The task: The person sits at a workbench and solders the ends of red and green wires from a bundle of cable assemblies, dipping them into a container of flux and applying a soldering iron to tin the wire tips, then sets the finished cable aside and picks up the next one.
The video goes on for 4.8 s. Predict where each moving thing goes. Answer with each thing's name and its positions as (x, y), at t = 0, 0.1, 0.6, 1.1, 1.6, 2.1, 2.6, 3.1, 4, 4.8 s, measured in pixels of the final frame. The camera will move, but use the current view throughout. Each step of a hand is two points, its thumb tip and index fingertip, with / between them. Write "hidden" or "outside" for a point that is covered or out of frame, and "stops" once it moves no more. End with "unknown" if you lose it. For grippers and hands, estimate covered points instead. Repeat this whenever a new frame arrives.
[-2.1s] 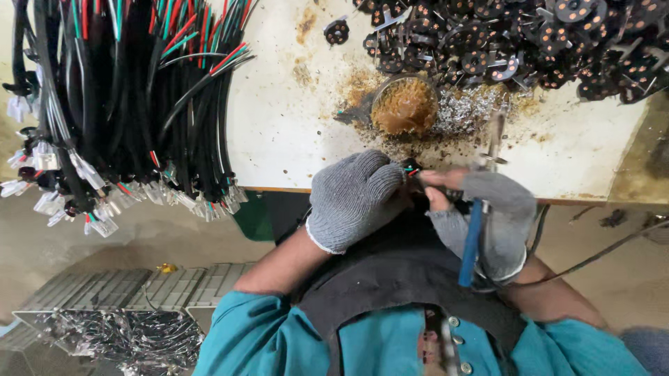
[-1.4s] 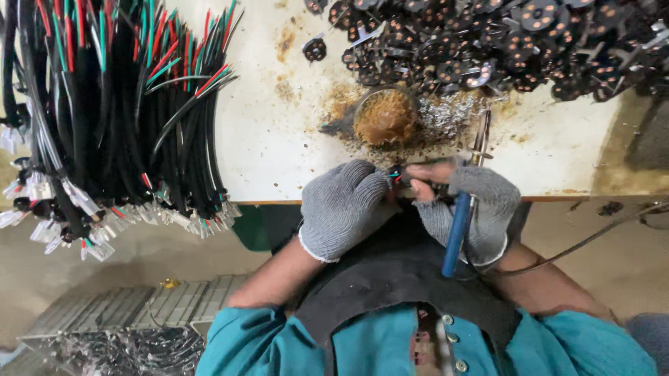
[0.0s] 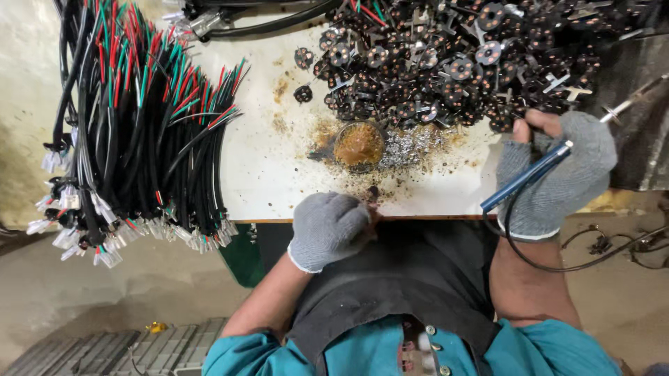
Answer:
blue-handled soldering iron: (565, 151) (569, 164) (449, 204) (445, 214) (471, 209) (453, 209) (433, 251) (429, 250) (416, 248) (433, 253)
black contact disc: (531, 127) (535, 144) (393, 203) (390, 212) (385, 207) (380, 201) (375, 196) (379, 198) stops
left hand: (380, 227)/(373, 222) (378, 220)/(377, 211) (384, 231)/(381, 207) (383, 232)/(380, 215) (372, 221)/(355, 213) (368, 225)/(372, 209) (364, 208)/(366, 196) (375, 207)/(371, 200) (373, 207)/(372, 199) (368, 221)/(372, 206)
right hand: (519, 123)/(537, 123) (517, 124)/(532, 129) (404, 210)/(406, 204) (400, 221)/(414, 202) (429, 204)/(438, 195) (426, 196)/(435, 193) (402, 242)/(423, 249) (399, 250)/(422, 250) (405, 238)/(397, 244) (411, 251)/(409, 247)

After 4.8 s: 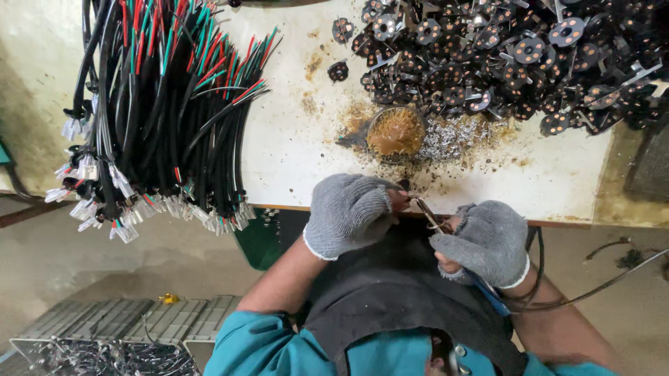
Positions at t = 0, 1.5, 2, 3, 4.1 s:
blue-handled soldering iron: (462, 256) (466, 195) (466, 204) (492, 244) (510, 238)
black cable with red and green wires: hidden (231, 148) (265, 192) (393, 239) (386, 228)
left hand: (394, 216)/(402, 200) (255, 158)/(230, 142) (289, 187)/(274, 179) (409, 255)/(392, 237) (405, 226)/(400, 227)
right hand: (437, 251)/(436, 247) (422, 191)/(443, 187) (416, 198)/(450, 191) (422, 236)/(426, 230) (440, 218)/(442, 219)

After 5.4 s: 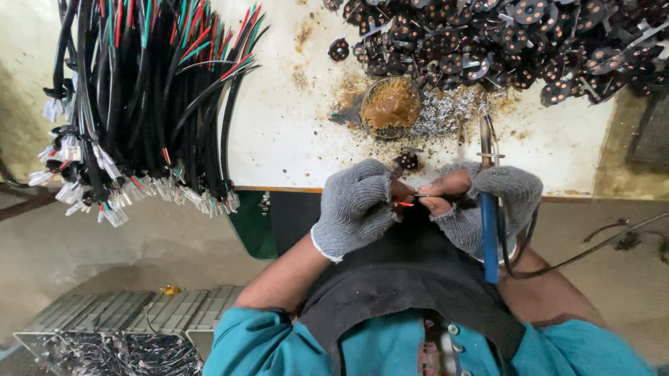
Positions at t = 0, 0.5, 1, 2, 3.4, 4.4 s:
blue-handled soldering iron: (488, 194) (488, 195) (462, 179) (463, 226) (456, 248) (455, 244)
black cable with red and green wires: (393, 201) (398, 209) (335, 139) (372, 192) (388, 196) (388, 194)
left hand: (395, 209)/(402, 196) (403, 220)/(396, 204) (363, 136)/(351, 140) (383, 200)/(374, 184) (395, 208)/(386, 189) (394, 207)/(388, 186)
right hand: (423, 199)/(445, 193) (435, 201)/(471, 183) (412, 170)/(441, 164) (424, 234)/(441, 194) (438, 238)/(427, 219) (432, 237)/(428, 218)

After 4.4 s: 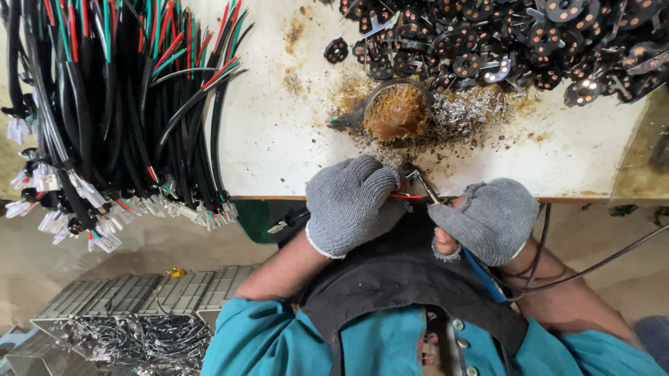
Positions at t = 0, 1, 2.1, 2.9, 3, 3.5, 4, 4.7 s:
blue-handled soldering iron: (462, 238) (458, 233) (488, 185) (472, 198) (478, 192) (492, 202) (498, 205) (488, 208)
black cable with red and green wires: (393, 195) (393, 193) (395, 189) (392, 197) (401, 192) (408, 204) (405, 198) (410, 201)
black contact disc: (409, 171) (409, 171) (408, 168) (415, 169) (413, 163) (429, 188) (413, 160) (415, 165)
left hand: (399, 208)/(393, 188) (402, 204)/(394, 183) (400, 193)/(393, 179) (404, 208)/(393, 179) (401, 208)/(394, 198) (405, 222)/(398, 209) (414, 209)/(402, 201) (410, 227)/(406, 207)
right hand: (438, 231)/(433, 212) (439, 228)/(446, 230) (446, 185)/(468, 162) (455, 189)/(432, 188) (417, 190)/(425, 183) (425, 198)/(430, 198) (425, 214)/(440, 186) (434, 209)/(438, 203)

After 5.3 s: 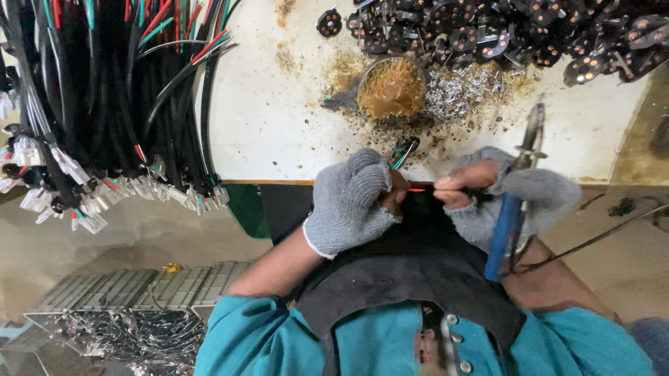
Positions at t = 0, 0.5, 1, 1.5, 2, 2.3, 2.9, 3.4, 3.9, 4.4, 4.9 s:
blue-handled soldering iron: (514, 193) (488, 193) (488, 197) (520, 174) (512, 173) (508, 174) (502, 199) (457, 182) (446, 184) (445, 188) (463, 229)
black cable with red and green wires: (400, 187) (402, 185) (397, 197) (316, 112) (329, 115) (326, 115) (395, 207) (386, 170) (391, 169) stops
black contact disc: (408, 146) (416, 146) (408, 149) (324, 58) (333, 59) (332, 55) (430, 176) (401, 155) stops
left hand: (402, 202)/(397, 189) (403, 202)/(398, 188) (399, 212)/(399, 197) (341, 110)/(326, 111) (350, 113)/(337, 114) (351, 110)/(339, 112) (408, 222)/(398, 209) (383, 180)/(378, 165) (382, 192)/(384, 165) (385, 176)/(387, 165) (391, 180)/(386, 170)
right hand: (422, 195)/(436, 178) (422, 194)/(430, 186) (419, 206)/(429, 200) (449, 162)/(459, 162) (447, 161)/(457, 160) (446, 159)/(461, 164) (426, 184)/(439, 166) (412, 166)/(418, 162) (415, 179)/(412, 167) (419, 169)/(414, 157) (429, 214)/(433, 204)

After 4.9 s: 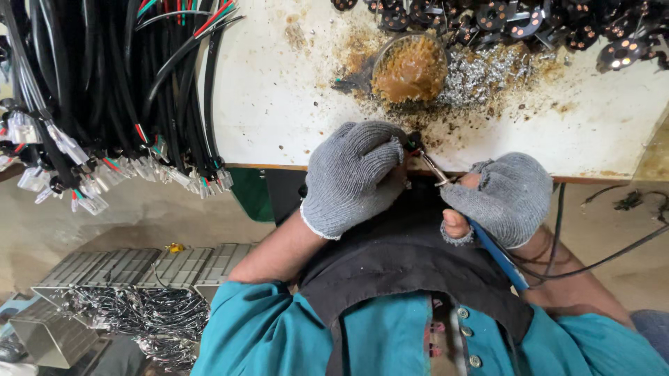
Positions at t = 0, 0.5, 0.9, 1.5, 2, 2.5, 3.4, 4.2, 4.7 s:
blue-handled soldering iron: (474, 219) (464, 219) (466, 218) (466, 222) (469, 225) (470, 226) (475, 229) (587, 176) (499, 189)
right hand: (439, 204)/(443, 193) (442, 223)/(433, 198) (443, 211)/(438, 195) (447, 219)/(433, 199) (445, 214)/(434, 196) (449, 215)/(437, 197) (446, 214)/(444, 202) (521, 137)/(529, 139) (457, 157)/(461, 152)

